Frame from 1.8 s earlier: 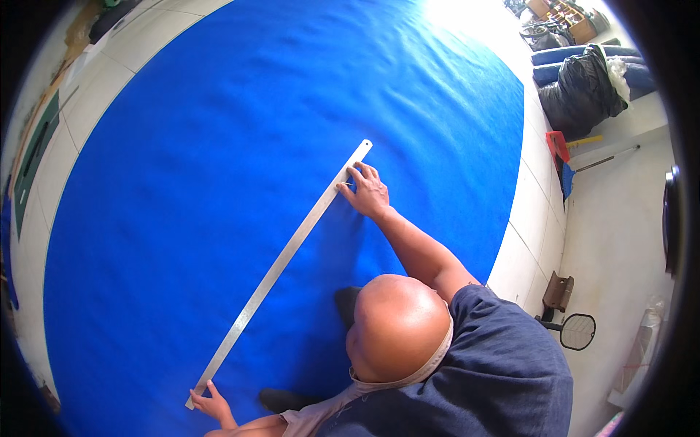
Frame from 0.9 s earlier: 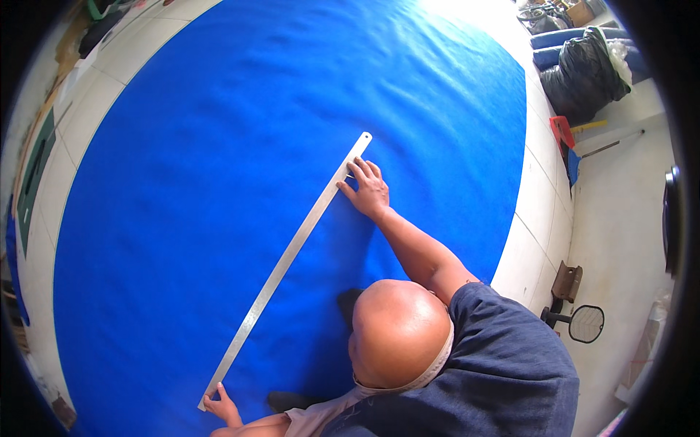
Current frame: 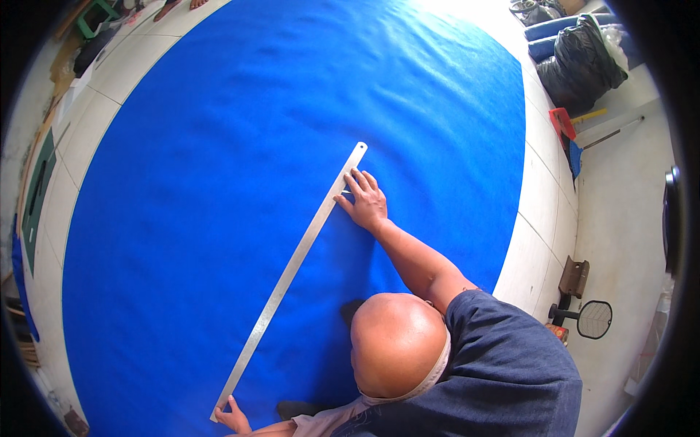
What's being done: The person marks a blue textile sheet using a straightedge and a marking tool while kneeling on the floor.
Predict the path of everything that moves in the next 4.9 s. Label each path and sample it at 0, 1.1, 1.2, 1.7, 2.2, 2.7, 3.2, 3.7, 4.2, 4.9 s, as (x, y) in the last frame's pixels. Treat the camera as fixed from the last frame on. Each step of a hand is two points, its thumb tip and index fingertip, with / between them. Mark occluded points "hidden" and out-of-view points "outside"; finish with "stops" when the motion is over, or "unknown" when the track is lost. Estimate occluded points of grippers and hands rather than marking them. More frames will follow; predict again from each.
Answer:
long steel ruler: (283, 283) (264, 321) (265, 324) (264, 325) (264, 326) (277, 298) (281, 291) (285, 287) (272, 302) (233, 365)
thin marking pen: (346, 192) hidden hidden hidden hidden (356, 177) (349, 190) (351, 190) (323, 140) (188, 392)
right hand: (337, 198)/(348, 174) (350, 183)/(361, 162) (351, 182)/(363, 160) (350, 175)/(364, 152) (352, 179)/(364, 162) (340, 187)/(355, 165) (338, 196)/(353, 171) (340, 196)/(356, 170) (313, 152)/(321, 147) (194, 401)/(193, 396)

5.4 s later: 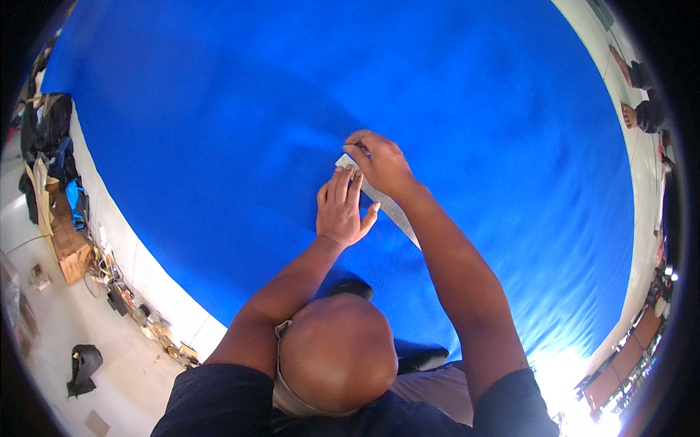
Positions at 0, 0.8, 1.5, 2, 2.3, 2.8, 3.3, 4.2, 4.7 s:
long steel ruler: (411, 233) (409, 232) (412, 231) (424, 257) (401, 229) (395, 217) (398, 213) (393, 209) (393, 208)
thin marking pen: (361, 147) (357, 153) (386, 147) (456, 250) (456, 260) (463, 265) (464, 262) stops
left hand: (375, 206)/(358, 174) (374, 206)/(358, 175) (375, 204)/(360, 172) (339, 185)/(310, 156) (280, 126)/(249, 107) (280, 119)/(261, 105) (291, 121)/(264, 101) stops
right hand: (348, 149)/(351, 144) (351, 152)/(349, 147) (384, 150)/(374, 149) (456, 257)/(454, 250) (445, 268)/(456, 261) (446, 269)/(462, 265) (445, 265)/(461, 265) stops

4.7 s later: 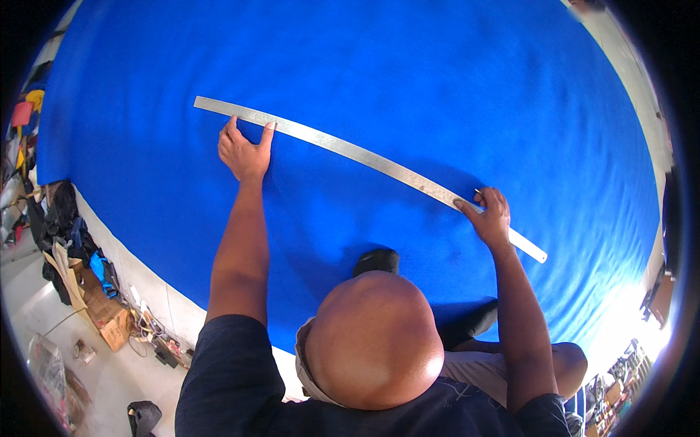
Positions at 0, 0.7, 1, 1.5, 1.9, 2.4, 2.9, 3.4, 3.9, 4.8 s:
long steel ruler: (383, 165) (376, 162) (376, 162) (370, 160) (367, 158) (368, 157) (367, 156) (357, 156) (342, 152) (301, 132)
thin marking pen: (479, 192) (477, 193) (477, 192) (477, 193) (476, 192) (476, 192) (476, 192) (477, 197) (481, 202) (281, 42)
left hand: (265, 124)/(231, 117) (267, 125)/(229, 118) (269, 126)/(231, 118) (263, 124)/(231, 115) (261, 124)/(231, 114) (260, 124)/(231, 115) (261, 124)/(231, 115) (228, 112)/(207, 105) (234, 115)/(211, 107) (246, 115)/(223, 110)
right hand: (459, 204)/(479, 201) (459, 204)/(478, 201) (461, 203)/(478, 202) (459, 203)/(478, 202) (458, 201)/(478, 201) (458, 199)/(478, 203) (457, 200)/(477, 203) (458, 205)/(478, 207) (462, 211)/(483, 211) (263, 49)/(272, 58)

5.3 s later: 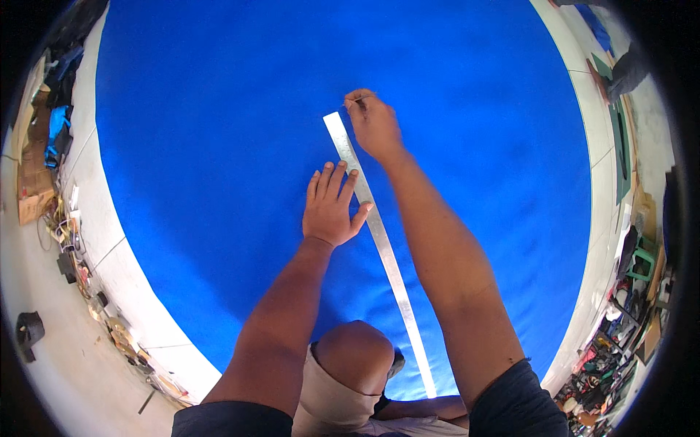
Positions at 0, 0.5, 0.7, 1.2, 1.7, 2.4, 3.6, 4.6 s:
long steel ruler: (389, 265) (390, 263) (389, 262) (392, 264) (383, 263) (400, 279) (432, 185) (441, 125)
thin marking pen: (354, 103) (350, 108) (348, 108) (355, 108) (412, 329) (423, 315) (545, 219) (499, 114)
left hand: (369, 203)/(355, 172) (370, 203)/(356, 172) (369, 202)/(355, 172) (368, 203)/(354, 172) (367, 203)/(354, 167) (360, 194)/(343, 157) (303, 206)/(278, 183) (302, 157)/(275, 166)
right hand: (349, 100)/(350, 100) (345, 108)/(344, 106) (345, 108)/(343, 105) (355, 107)/(350, 106) (410, 330)/(408, 327) (419, 316)/(420, 314) (542, 230)/(541, 232) (488, 116)/(511, 111)

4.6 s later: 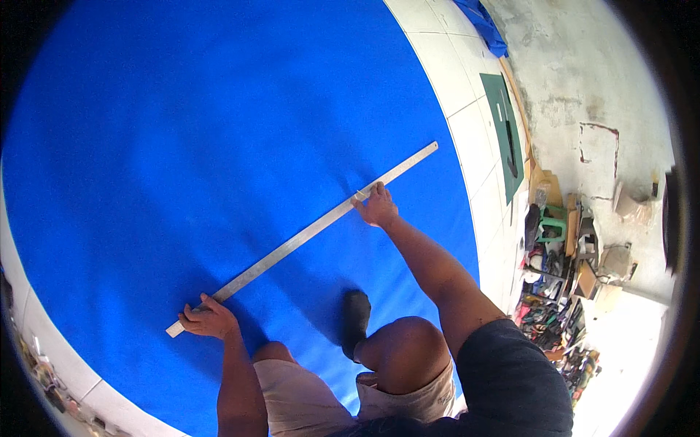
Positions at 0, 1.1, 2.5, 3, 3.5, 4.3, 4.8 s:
long steel ruler: (304, 236) (290, 255) (325, 199) (337, 186) (334, 188) (309, 204) (306, 203)
thin marking pen: (362, 196) (385, 195) (411, 150) hidden hidden hidden hidden
left hand: (202, 295)/(185, 304) (217, 294)/(193, 302) (210, 297)/(176, 307) (215, 288)/(183, 297) (217, 289)/(188, 300) (230, 284)/(195, 308) (227, 281)/(191, 304)
right hand: (351, 204)/(376, 186) (372, 209)/(392, 186) (408, 147)/(419, 140) (414, 138)/(423, 133) (410, 139)/(416, 131) (419, 129)/(426, 124) (420, 130)/(428, 125)

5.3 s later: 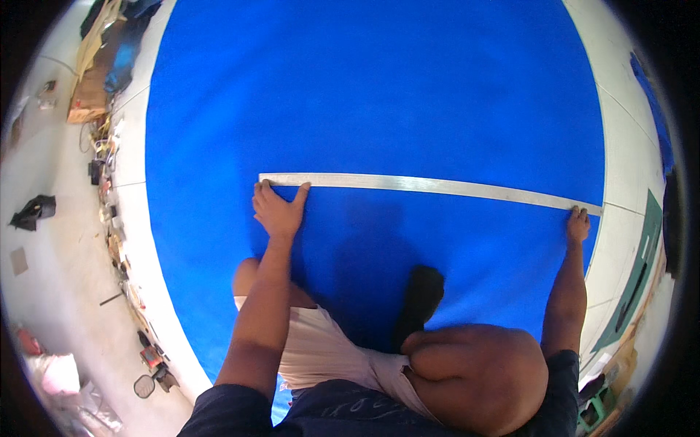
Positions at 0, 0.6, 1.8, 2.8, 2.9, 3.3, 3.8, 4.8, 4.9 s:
long steel ruler: (432, 186) (456, 188) (437, 189) (421, 185) (428, 188) (449, 186) (479, 193) (489, 194) (493, 198)
thin marking pen: hidden hidden hidden (565, 153) (561, 155) (543, 161) (589, 214) stops
left hand: (305, 187)/(261, 181) (295, 188)/(254, 180) (307, 191)/(260, 183) (323, 188)/(278, 178) (318, 191)/(279, 183) (307, 186)/(262, 180) (279, 191)/(245, 182) (276, 192)/(240, 186) (286, 194)/(260, 189)
right hand: (574, 205)/(583, 206) (570, 206)/(580, 209) (568, 214)/(569, 206) (552, 166)/(552, 158) (485, 149)/(481, 139) (537, 165)/(540, 157) (585, 211)/(590, 214) stops

